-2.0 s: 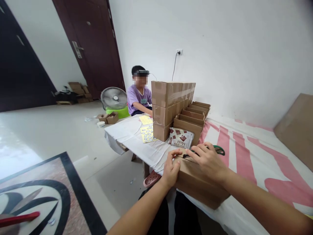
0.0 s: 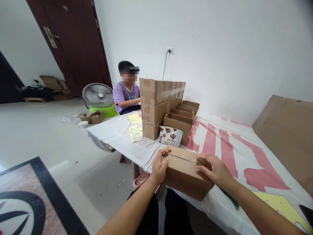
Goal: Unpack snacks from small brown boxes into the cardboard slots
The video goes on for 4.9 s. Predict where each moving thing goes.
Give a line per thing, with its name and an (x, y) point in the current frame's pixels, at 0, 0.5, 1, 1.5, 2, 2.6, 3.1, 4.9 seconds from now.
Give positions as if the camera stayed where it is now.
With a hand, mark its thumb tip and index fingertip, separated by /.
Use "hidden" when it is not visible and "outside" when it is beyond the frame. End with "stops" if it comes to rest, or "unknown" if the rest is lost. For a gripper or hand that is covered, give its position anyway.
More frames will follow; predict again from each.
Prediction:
small brown cardboard box: (188, 172) (191, 172) (192, 169) (191, 170) (193, 174) (195, 180) (196, 181) (180, 148)
yellow snack box: hidden hidden hidden hidden (191, 168) (191, 168) (191, 168) (219, 130)
left hand: (167, 158)/(168, 153) (167, 158)/(168, 153) (169, 158)/(169, 154) (166, 157)/(165, 150) (166, 166)/(170, 168) (161, 172)/(177, 182) (167, 172)/(171, 179) (166, 130)/(171, 129)
right hand: (200, 164)/(198, 158) (216, 165)/(214, 165) (243, 227)/(237, 227) (231, 210)/(226, 206) (232, 193)/(227, 188) (205, 194)/(204, 189) (214, 187)/(217, 187) (232, 133)/(231, 126)

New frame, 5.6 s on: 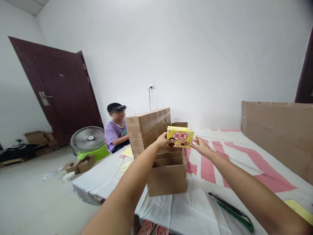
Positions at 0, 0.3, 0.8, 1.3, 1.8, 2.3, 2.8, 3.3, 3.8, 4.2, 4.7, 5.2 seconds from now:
small brown cardboard box: (167, 176) (167, 176) (167, 176) (167, 176) (167, 176) (167, 176) (167, 176) (165, 164) (163, 161) (163, 159) (165, 155) (166, 155)
yellow snack box: (179, 137) (185, 139) (209, 188) (166, 193) (166, 193) (168, 188) (166, 189) (162, 184) (162, 180) (162, 177) (165, 170) (165, 171)
left hand: (176, 141)/(173, 135) (180, 144)/(177, 136) (163, 210)/(167, 199) (147, 195)/(149, 184) (152, 192)/(155, 188) (155, 185)/(158, 182) (171, 201)/(172, 187) (169, 192)/(168, 177) (170, 188)/(169, 173) (170, 184)/(170, 170) (171, 176)/(172, 163) (170, 177)/(174, 163)
right hand: (189, 143)/(195, 137) (186, 147)/(187, 140) (219, 189)/(209, 184) (174, 203)/(176, 188) (175, 205)/(178, 189) (175, 200)/(179, 189) (175, 209)/(179, 186) (178, 206)/(181, 186) (179, 205)/(180, 189) (179, 205)/(180, 189) stops

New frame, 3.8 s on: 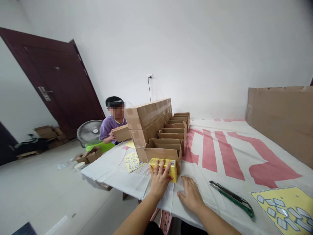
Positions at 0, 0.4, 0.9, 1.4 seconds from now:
small brown cardboard box: (163, 152) (164, 150) (166, 146) (167, 146)
yellow snack box: (163, 170) (164, 167) (167, 160) (166, 161)
left hand: (171, 177)/(170, 163) (172, 173)/(171, 160) (172, 166)/(173, 153) (172, 167)/(175, 154)

